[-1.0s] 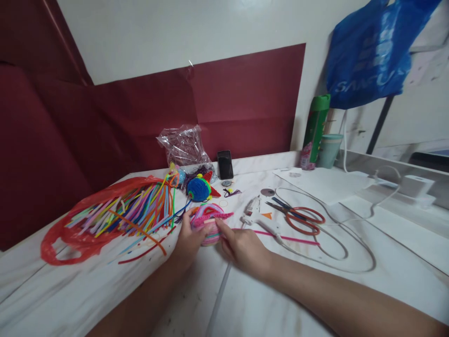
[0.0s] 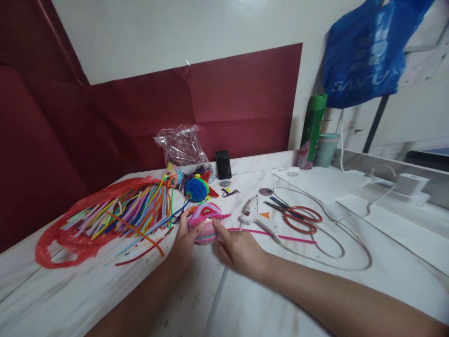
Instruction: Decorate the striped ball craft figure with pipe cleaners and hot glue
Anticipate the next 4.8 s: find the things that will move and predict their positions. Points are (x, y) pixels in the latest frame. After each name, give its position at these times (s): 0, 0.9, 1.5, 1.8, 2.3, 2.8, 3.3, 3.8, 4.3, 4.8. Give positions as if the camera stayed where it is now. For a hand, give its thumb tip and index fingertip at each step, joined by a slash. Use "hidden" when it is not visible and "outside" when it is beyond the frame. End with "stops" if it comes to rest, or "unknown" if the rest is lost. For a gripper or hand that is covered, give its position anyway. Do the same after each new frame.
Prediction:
pink striped ball craft figure: (206, 225) (206, 222) (200, 220) (201, 220) (206, 223) (190, 213) (195, 215) (193, 216) (194, 216) (199, 218)
white hot glue gun: (250, 214) (250, 214) (250, 214) (250, 214) (250, 214) (250, 214) (249, 211) (247, 203) (225, 229) (221, 234)
left hand: (202, 222)/(194, 207) (210, 227)/(193, 207) (200, 220)/(187, 205) (202, 221)/(187, 206) (213, 232)/(196, 207) (195, 214)/(176, 202) (198, 217)/(180, 203) (196, 215)/(181, 205) (197, 218)/(182, 205) (202, 222)/(187, 206)
right hand: (222, 244)/(214, 222) (223, 241)/(214, 221) (240, 203)/(237, 204) (234, 212)/(229, 214) (226, 231)/(223, 233) (234, 231)/(231, 231) (253, 209)/(257, 207) (256, 214)/(256, 212) (234, 243)/(227, 243) (231, 250)/(233, 251)

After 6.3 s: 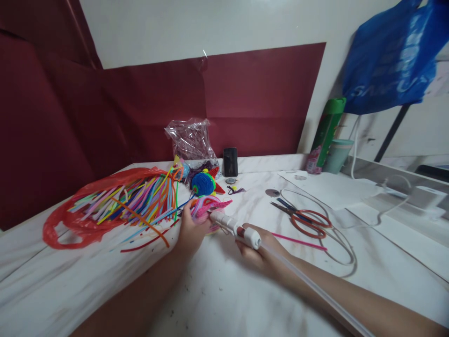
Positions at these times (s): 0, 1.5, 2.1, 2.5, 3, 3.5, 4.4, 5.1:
white hot glue gun: (236, 228) (235, 229) (242, 225) (241, 223) (243, 221) (243, 221) (257, 204) (256, 219)
left hand: (211, 216)/(195, 200) (211, 217)/(195, 201) (208, 214)/(191, 200) (208, 215)/(191, 199) (208, 215)/(192, 200) (208, 215)/(192, 200) (207, 214)/(190, 199) (203, 210)/(188, 197)
right hand: (243, 243)/(247, 247) (244, 245)/(247, 249) (246, 240)/(246, 243) (246, 238)/(245, 242) (247, 235)/(248, 241) (247, 236)/(246, 241) (258, 217)/(255, 221) (252, 212)/(246, 216)

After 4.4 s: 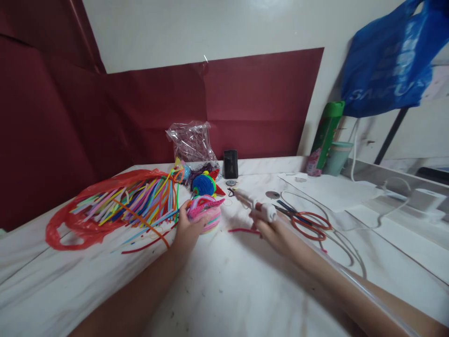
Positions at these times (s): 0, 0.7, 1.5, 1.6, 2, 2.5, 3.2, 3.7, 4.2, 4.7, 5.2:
pink striped ball craft figure: (205, 213) (202, 211) (210, 216) (210, 217) (210, 216) (211, 217) stops
white hot glue gun: (257, 206) (256, 221) (260, 212) stops
left hand: (208, 216)/(191, 200) (204, 212)/(189, 199) (214, 223)/(200, 203) (214, 224)/(201, 203) (217, 223)/(202, 203) (216, 224)/(203, 203) (216, 223)/(204, 203) (210, 216)/(202, 202) stops
right hand: (258, 219)/(255, 223) (252, 214)/(246, 218) (224, 218)/(224, 219) (224, 219)/(225, 220) (222, 219)/(223, 221) (223, 219)/(223, 221) (223, 220)/(225, 223) (234, 208)/(229, 208) (230, 230)/(221, 218) stops

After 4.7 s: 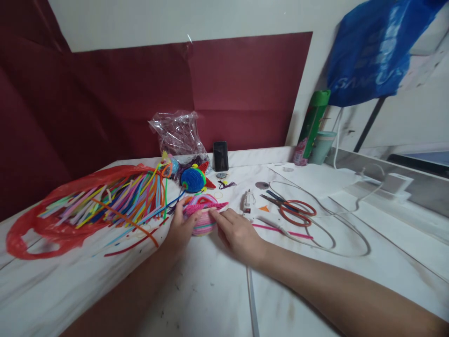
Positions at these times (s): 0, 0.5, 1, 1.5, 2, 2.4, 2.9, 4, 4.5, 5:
left hand: (199, 209)/(191, 197) (199, 209)/(191, 196) (197, 210)/(190, 195) (197, 210)/(193, 195) (194, 208)/(192, 195) (197, 209)/(194, 193) (199, 211)/(192, 193) (213, 219)/(196, 195) (201, 213)/(187, 194) (209, 224)/(186, 191)
right hand: (220, 226)/(207, 211) (219, 224)/(210, 211) (219, 226)/(210, 211) (220, 225)/(211, 210) (225, 220)/(216, 212) (221, 224)/(211, 208) (220, 225)/(211, 213) (217, 227)/(208, 213) (222, 223)/(217, 216) (216, 224)/(220, 196)

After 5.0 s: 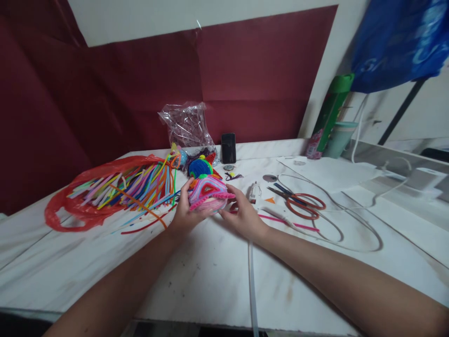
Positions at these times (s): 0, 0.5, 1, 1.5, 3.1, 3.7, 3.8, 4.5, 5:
pink striped ball craft figure: (209, 195) (209, 199) (212, 202) (213, 200) (206, 198) (207, 199) (208, 199) (210, 208) (212, 200)
left hand: (213, 209)/(193, 179) (212, 208)/(198, 183) (213, 210)/(201, 187) (212, 210)/(202, 186) unknown
right hand: (220, 210)/(225, 185) (219, 211)/(223, 190) (220, 212)/(223, 197) (220, 213)/(223, 197) (222, 218)/(219, 188) (223, 218)/(219, 190) (222, 218)/(219, 190) (219, 227)/(218, 185) (214, 217)/(222, 187)

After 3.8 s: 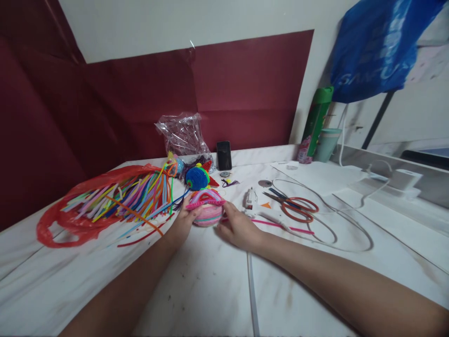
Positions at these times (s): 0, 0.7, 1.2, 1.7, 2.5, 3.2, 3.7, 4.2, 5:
pink striped ball craft figure: (206, 208) (208, 217) (210, 208) (204, 206) (207, 203) (206, 208) stops
left hand: (203, 208)/(199, 191) (200, 220)/(200, 194) (205, 214)/(197, 196) (204, 221)/(197, 194) (207, 219)/(196, 192) (196, 202)/(193, 206) (160, 186)/(163, 192) (205, 228)/(199, 192) (207, 228)/(205, 195)
right hand: (221, 226)/(216, 198) (218, 236)/(215, 193) (212, 225)/(219, 195) (220, 216)/(219, 202) (222, 214)/(218, 202) (219, 217)/(217, 204) (219, 216)/(218, 205) (219, 221)/(218, 208) (224, 220)/(221, 209)

